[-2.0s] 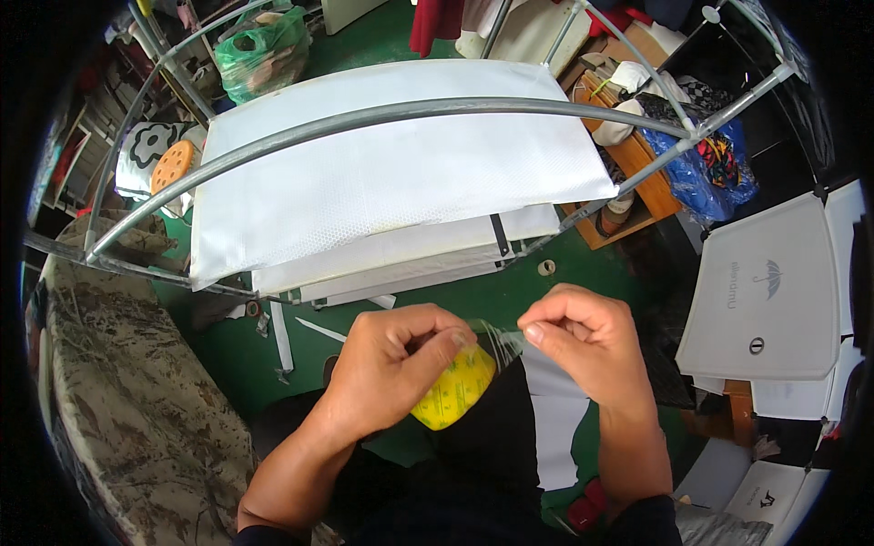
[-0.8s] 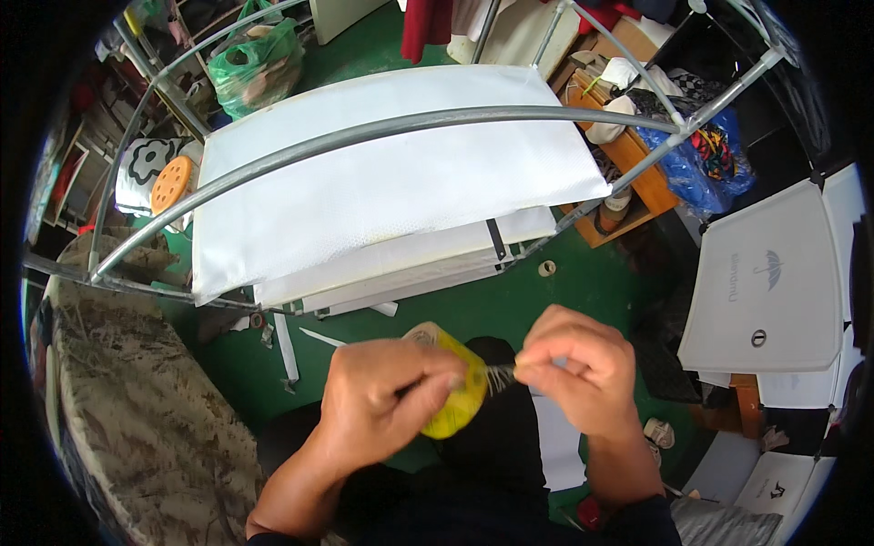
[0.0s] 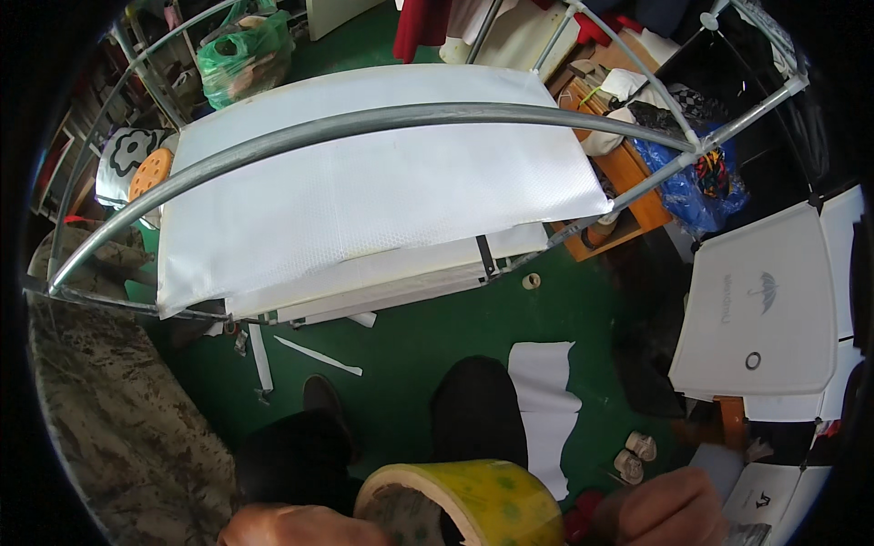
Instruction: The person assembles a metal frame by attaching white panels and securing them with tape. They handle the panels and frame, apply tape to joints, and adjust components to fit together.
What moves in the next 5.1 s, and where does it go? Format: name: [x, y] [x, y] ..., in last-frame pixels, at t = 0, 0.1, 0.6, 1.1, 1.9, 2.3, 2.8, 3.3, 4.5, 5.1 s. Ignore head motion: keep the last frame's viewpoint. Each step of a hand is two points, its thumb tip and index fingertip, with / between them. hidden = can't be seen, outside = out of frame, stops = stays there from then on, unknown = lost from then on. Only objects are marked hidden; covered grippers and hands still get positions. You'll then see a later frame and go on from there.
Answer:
yellow-cored roll of clear tape: [459, 511] [467, 512] [483, 516] [427, 402] [441, 413] [434, 415] [439, 414] [430, 418] [442, 423] [442, 420]
short piece of clear tape: hidden hidden hidden [589, 305] [652, 186] [653, 182] [644, 185] [646, 185] hidden hidden
left hand: outside outside outside [418, 363]/[433, 361] [443, 382]/[447, 377] [435, 384]/[439, 379] [440, 386]/[445, 379] [428, 391]/[433, 385] [447, 405]/[452, 395] unknown
right hand: outside outside outside [612, 315]/[613, 305] [660, 200]/[679, 171] [659, 189]/[682, 172] [653, 182]/[677, 164] [646, 185]/[677, 174] [652, 157]/[658, 125] [660, 179]/[648, 167]

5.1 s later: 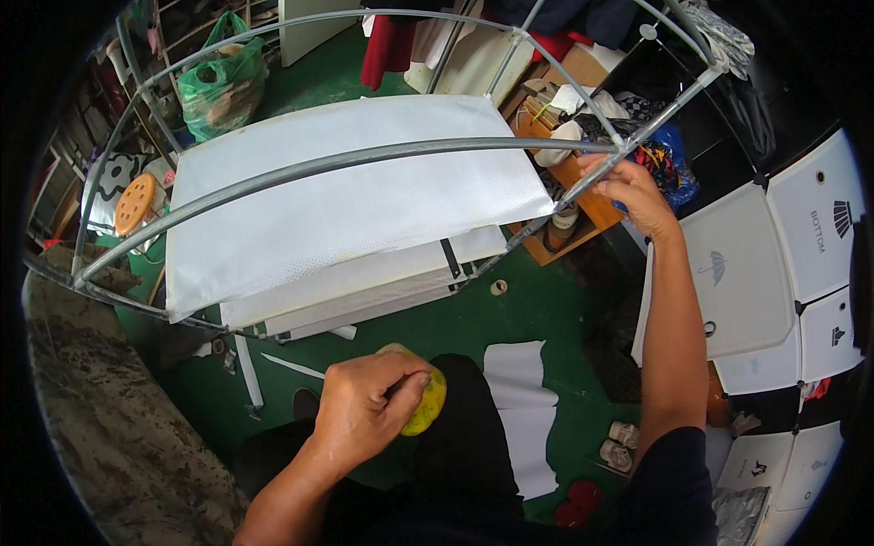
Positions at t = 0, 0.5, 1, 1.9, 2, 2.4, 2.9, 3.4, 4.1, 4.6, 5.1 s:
yellow-cored roll of clear tape: [422, 392] [422, 389] [387, 323] [392, 319] [393, 320] [389, 327] [391, 331] [380, 337] [379, 340] [384, 346] [381, 349]
right hand: [597, 179]/[587, 171] [601, 175]/[593, 175] [605, 186]/[595, 186] [583, 191]/[586, 182] [586, 194]/[587, 183] [583, 180]/[585, 176] [585, 167]/[591, 157] [576, 168]/[573, 158] [584, 175]/[596, 188] [608, 177]/[598, 169] [590, 177]/[588, 167]

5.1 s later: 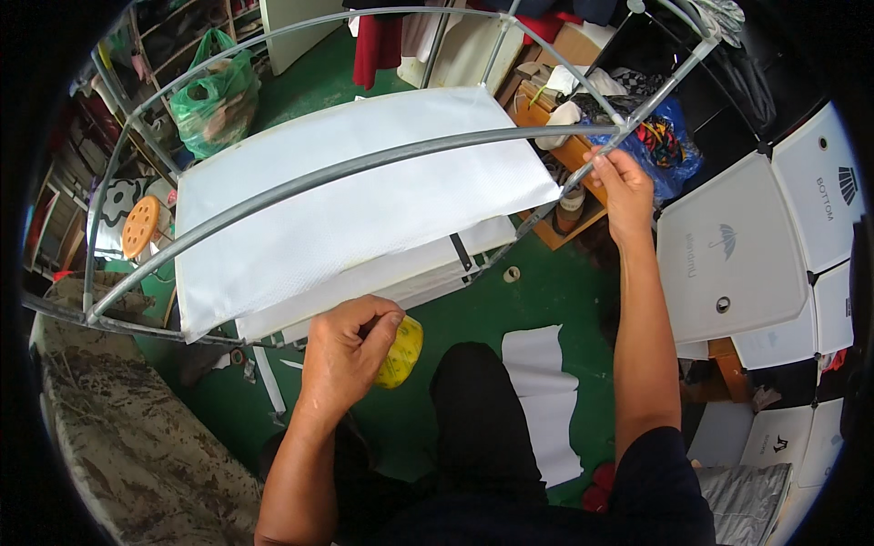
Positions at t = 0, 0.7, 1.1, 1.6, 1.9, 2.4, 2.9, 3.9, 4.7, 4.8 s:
yellow-cored roll of clear tape: [396, 349] [416, 357] [431, 364] [446, 354] [447, 354] [457, 351] [448, 352] [448, 364] [238, 417] [233, 418]
long strip of clear tape: hidden hidden hidden hidden hidden hidden [469, 313] [467, 318] [424, 320] [419, 322]
left hand: [394, 315]/[394, 315] [414, 320]/[426, 323] [432, 337]/[439, 322] [444, 351]/[448, 314] [448, 353]/[449, 314] [466, 362]/[459, 306] [456, 345]/[452, 312] [463, 375]/[459, 334] [271, 412]/[256, 366] [255, 416]/[241, 377]
right hand: [593, 159]/[590, 149] [454, 339]/[448, 291] [440, 340]/[439, 314] [455, 330]/[459, 310] [457, 333]/[461, 320] [473, 319]/[479, 316] [482, 313]/[482, 315] [479, 315]/[482, 301] [599, 211]/[598, 207] [596, 211]/[595, 208]

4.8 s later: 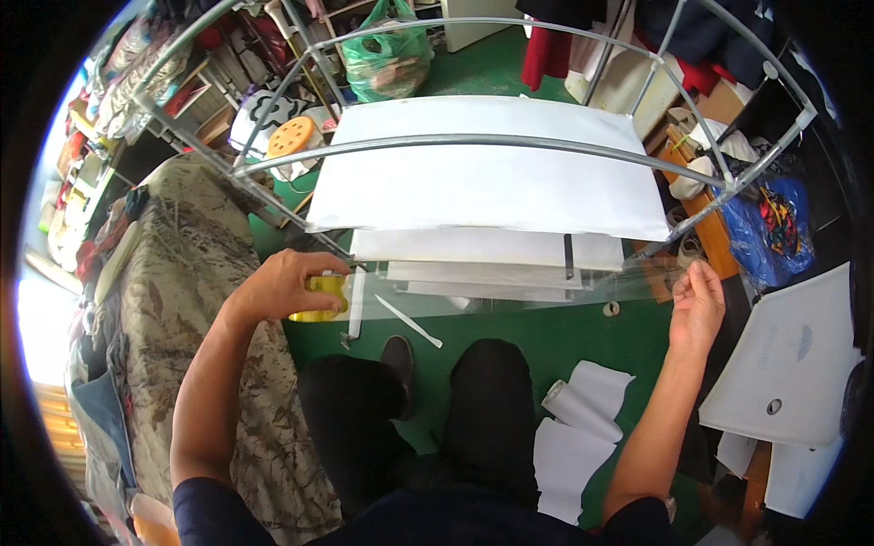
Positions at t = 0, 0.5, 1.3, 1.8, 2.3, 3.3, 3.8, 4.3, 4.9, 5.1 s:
yellow-cored roll of clear tape: [320, 296] [317, 263] [348, 400] [321, 383] [237, 468] [389, 250] [379, 248] stops
long strip of clear tape: [508, 289] [517, 268] [559, 358] [570, 390] hidden hidden [547, 421] [480, 312] [490, 254] [485, 254]
left hand: [338, 304]/[343, 271] [332, 254]/[334, 243] [365, 420]/[374, 377] [366, 441]/[353, 419] outside [394, 286]/[408, 272] [320, 421]/[320, 374] [269, 273]/[274, 288] [324, 245]/[332, 246] [325, 247]/[334, 249]
right hand: [697, 265]/[698, 262] [659, 255]/[662, 255] [749, 283]/[746, 279] [776, 296]/[771, 297] [813, 332]/[808, 334] [769, 346]/[767, 339] [718, 308]/[718, 305] [691, 275]/[695, 274] [697, 263]/[702, 257] [700, 259]/[705, 255]

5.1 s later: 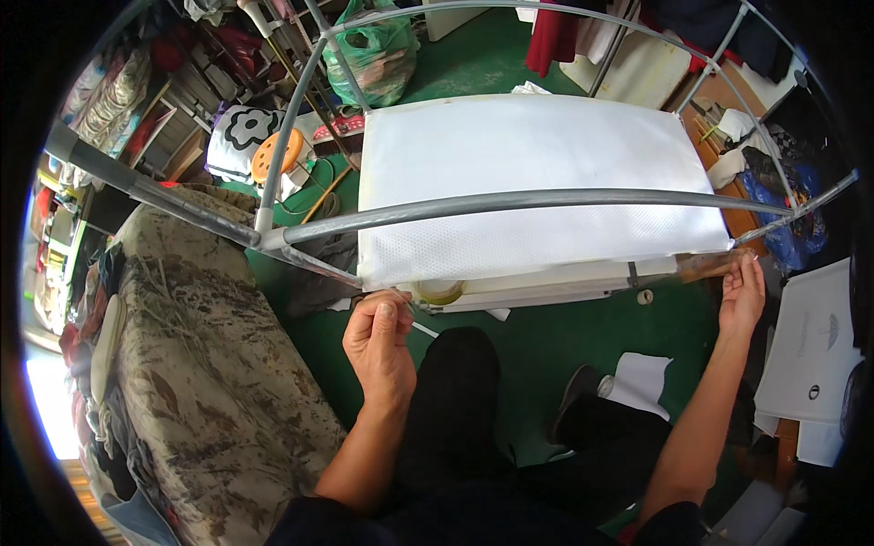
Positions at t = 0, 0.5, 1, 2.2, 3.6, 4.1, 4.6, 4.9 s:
left hand: [387, 305]/[399, 305] [360, 301]/[373, 299] [356, 304]/[371, 302] [385, 304]/[393, 305] [370, 293]/[380, 298] [375, 292]/[385, 303] [372, 294]/[381, 312] [367, 299]/[377, 318]

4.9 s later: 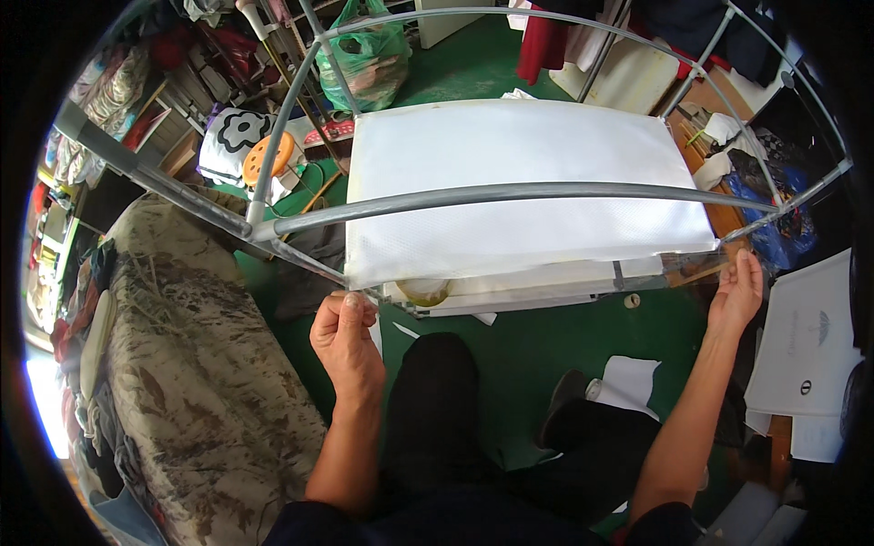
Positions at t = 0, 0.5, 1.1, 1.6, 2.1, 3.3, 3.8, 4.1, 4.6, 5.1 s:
long strip of clear tape: [553, 284] [576, 308] [549, 286] [549, 281] [566, 287] [538, 282] [540, 281] [541, 282] [535, 280] [531, 280]
right hand: [743, 252]/[745, 251] [789, 284]/[788, 283] [729, 250]/[731, 249] [716, 250]/[719, 249] [711, 245]/[712, 246] [712, 246]/[714, 246] [714, 245]/[714, 246] [712, 244]/[713, 249] [709, 242]/[717, 249] [632, 286]/[639, 261]

